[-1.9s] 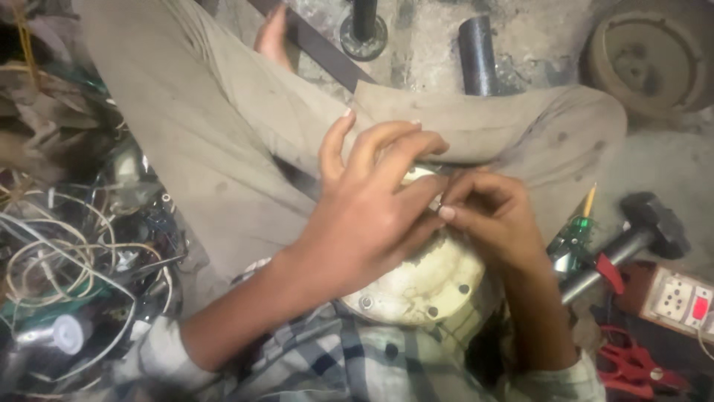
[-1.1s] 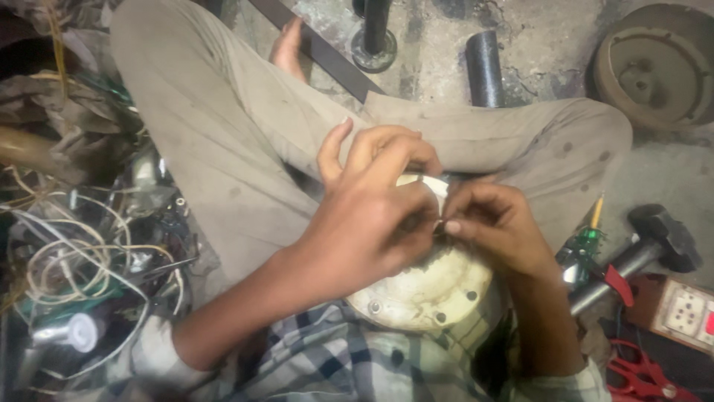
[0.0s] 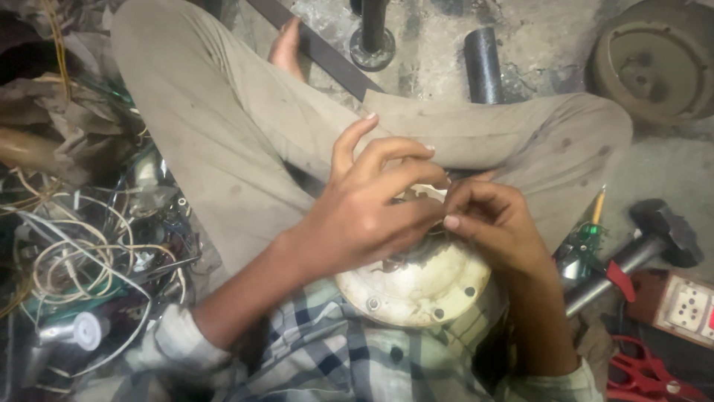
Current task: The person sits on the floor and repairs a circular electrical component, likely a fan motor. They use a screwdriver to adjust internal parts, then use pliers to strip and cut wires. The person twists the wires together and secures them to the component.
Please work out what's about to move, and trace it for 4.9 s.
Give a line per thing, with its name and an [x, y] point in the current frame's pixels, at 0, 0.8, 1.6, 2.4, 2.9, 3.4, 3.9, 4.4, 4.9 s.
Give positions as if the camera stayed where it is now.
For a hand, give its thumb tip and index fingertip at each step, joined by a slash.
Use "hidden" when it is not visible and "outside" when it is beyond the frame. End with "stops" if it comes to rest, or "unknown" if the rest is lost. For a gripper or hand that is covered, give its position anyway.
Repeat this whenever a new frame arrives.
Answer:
round cream fan motor: [413, 257] [417, 256] [413, 248] [422, 231] [434, 213] [436, 212] stops
left hand: [435, 230]/[437, 213] [436, 227]/[439, 216] [398, 211]/[413, 183] [448, 158]/[453, 168] [471, 125]/[467, 155] [467, 123]/[469, 151] [470, 123]/[468, 151] [473, 121]/[468, 151] [477, 122]/[464, 151]
right hand: [449, 222]/[450, 217] [448, 223]/[451, 217] [446, 223]/[451, 217] [462, 227]/[461, 217] [465, 193]/[469, 189] [460, 185]/[465, 184] [463, 181]/[465, 178] stops

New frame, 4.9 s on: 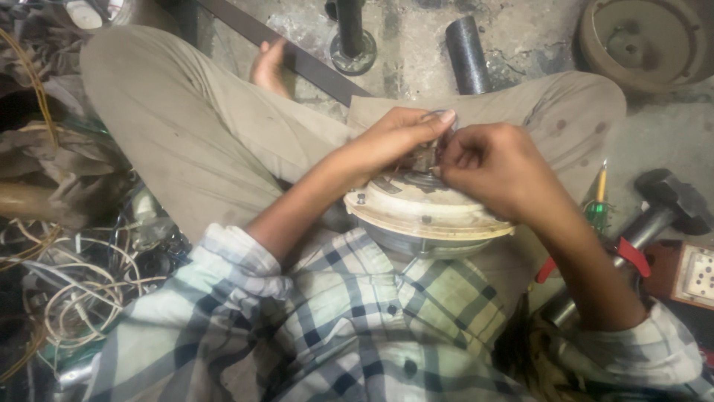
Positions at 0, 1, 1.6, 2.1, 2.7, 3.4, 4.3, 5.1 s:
left hand: [449, 117]/[443, 147] [466, 116]/[471, 138] [465, 108]/[474, 144] [464, 109]/[468, 141] [469, 104]/[474, 142] [468, 104]/[477, 141] [459, 107]/[469, 147] [459, 107]/[470, 149]
right hand: [446, 174]/[447, 173] [453, 169]/[454, 162] [449, 172]/[457, 161] [449, 168]/[463, 153] [670, 229]/[677, 223] [577, 241]/[597, 249] [481, 210]/[504, 207] [468, 207]/[479, 190]

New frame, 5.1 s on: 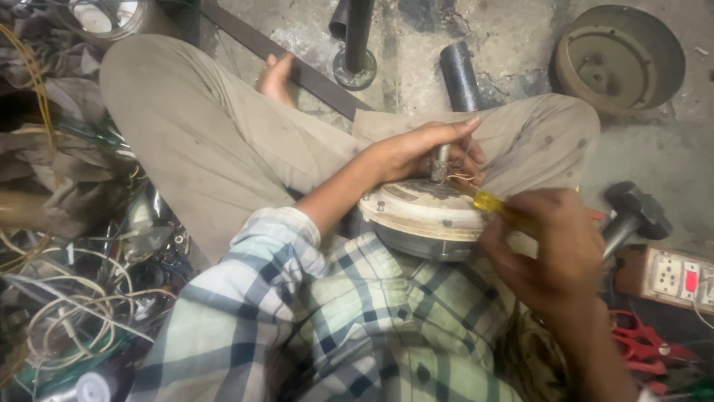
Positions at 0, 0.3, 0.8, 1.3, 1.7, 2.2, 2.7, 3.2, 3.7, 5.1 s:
round cream fan motor: [428, 216] [425, 216] [426, 207] [426, 206] [428, 204] [429, 203] [430, 205] [432, 203] [426, 207] [460, 253]
yellow-handled screwdriver: [486, 201] [481, 199] [473, 195] [465, 191] [466, 192] [467, 194] [468, 196] [465, 199] [464, 191] [555, 313]
silver cylindrical capacitor with wires: [551, 249] [551, 249] [551, 249] [551, 249] [551, 249] [551, 249] [551, 249] [551, 249] hidden [570, 253]
left hand: [474, 120]/[478, 161] [467, 119]/[487, 140] [465, 113]/[468, 148] [466, 112]/[467, 149] [465, 114]/[472, 143] [466, 114]/[471, 142] [465, 113]/[469, 146] [466, 113]/[466, 150] [466, 115]/[469, 153] [468, 230]/[462, 185]
right hand: [491, 214]/[507, 197] [464, 203]/[448, 175] [482, 206]/[468, 177] [466, 202]/[470, 174] [464, 202]/[465, 171] [471, 194]/[467, 164] [465, 197]/[467, 162] [499, 202]/[474, 171] [486, 201]/[492, 187] [583, 267]/[593, 259]

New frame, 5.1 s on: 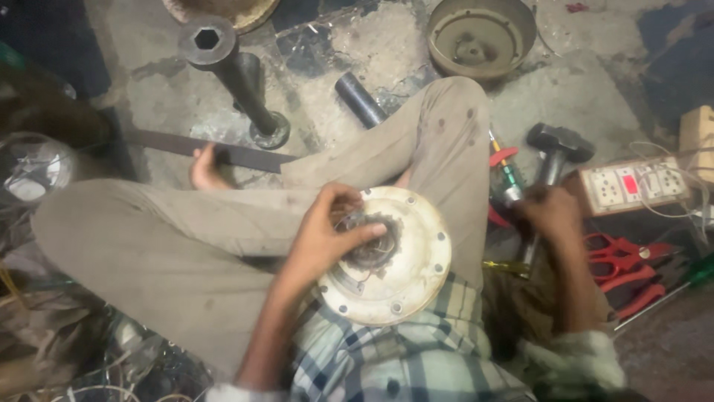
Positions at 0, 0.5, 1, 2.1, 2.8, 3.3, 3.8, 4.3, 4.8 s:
round cream fan motor: [383, 255] [380, 253] [362, 258] [352, 267] [349, 266] [350, 267] [348, 267] [348, 266] [353, 269]
silver cylindrical capacitor with wires: [512, 195] [385, 203] [362, 233] [344, 235] [353, 241] [341, 235] [342, 236] [345, 239] [348, 245]
left hand: [378, 232]/[359, 196] [356, 237]/[352, 212] [341, 238]/[340, 214] [346, 243]/[335, 217] [344, 235]/[334, 227] [340, 236]/[331, 226] [344, 233]/[331, 225] [342, 234]/[326, 225] [343, 241]/[326, 229]
right hand: [518, 206]/[523, 194] [416, 217]/[400, 185] [398, 248]/[376, 225] [375, 251]/[370, 232] [381, 258]/[375, 231] [372, 247]/[363, 225] [372, 247]/[369, 227] [375, 251]/[377, 230] [384, 261]/[384, 227]

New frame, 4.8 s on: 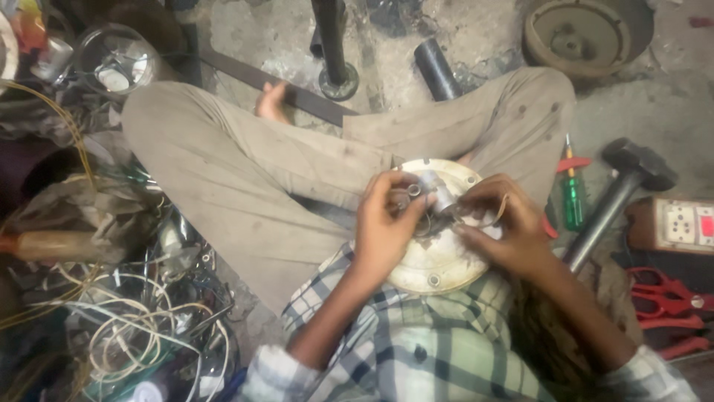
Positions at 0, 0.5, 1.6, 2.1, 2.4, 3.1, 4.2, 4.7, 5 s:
round cream fan motor: [430, 228] [429, 229] [419, 259] [412, 261] [406, 260] stops
silver cylindrical capacitor with wires: [440, 201] [419, 189] [410, 210] [419, 218] [451, 225] [437, 225] [419, 216] stops
left hand: [430, 198]/[416, 182] [414, 195]/[402, 199] [395, 222]/[387, 204] [427, 216]/[427, 202] [439, 222]/[445, 205] [422, 210]/[432, 200] [410, 198]/[417, 196] [413, 204]/[417, 203] [408, 201]/[410, 201]
right hand: [459, 231]/[470, 199] [458, 178]/[452, 169] [468, 176]/[467, 161] [499, 206]/[496, 190] [501, 215]/[494, 205] [459, 202]/[449, 190] [459, 190]/[451, 186] [441, 200]/[437, 186] [485, 144]/[476, 131]

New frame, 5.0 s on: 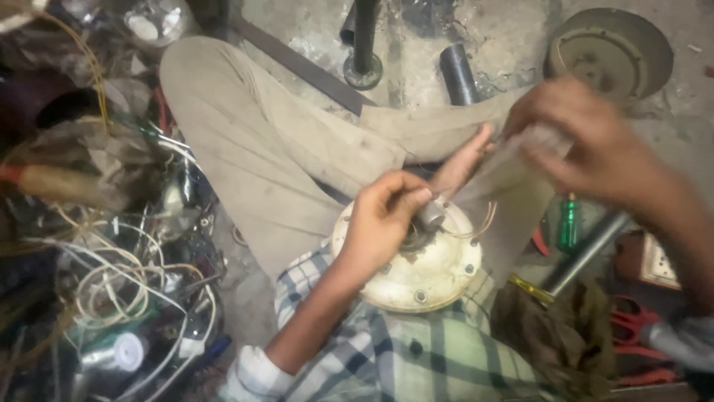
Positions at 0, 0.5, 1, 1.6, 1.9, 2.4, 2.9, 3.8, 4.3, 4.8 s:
round cream fan motor: [408, 250] [410, 253] [421, 249] [426, 251] [407, 249] [406, 244] [406, 243] [410, 245] stops
red-handled wire stripping pliers: [541, 234] [541, 234] [556, 221] [592, 194] [590, 202] [477, 224] [477, 225] [492, 218] [476, 222] [485, 228]
green-handled screwdriver: [569, 219] [569, 219] [569, 219] [590, 201] [598, 194] [618, 193] stops
left hand: [424, 196]/[426, 196] [432, 202]/[431, 203] [435, 201]/[438, 196] [437, 208]/[445, 198] [424, 208]/[437, 203] [433, 210]/[446, 205] [436, 213]/[451, 201] [437, 212]/[448, 197] [435, 216]/[451, 203] [474, 240]/[445, 224]
right hand: [509, 151]/[502, 137] [467, 181]/[460, 169] [538, 238]/[554, 177] [585, 206]/[596, 171] [575, 212]/[585, 177] [480, 260]/[496, 208] [480, 255]/[495, 203] [490, 242]/[506, 196] [482, 249]/[496, 199] [484, 256]/[501, 226]

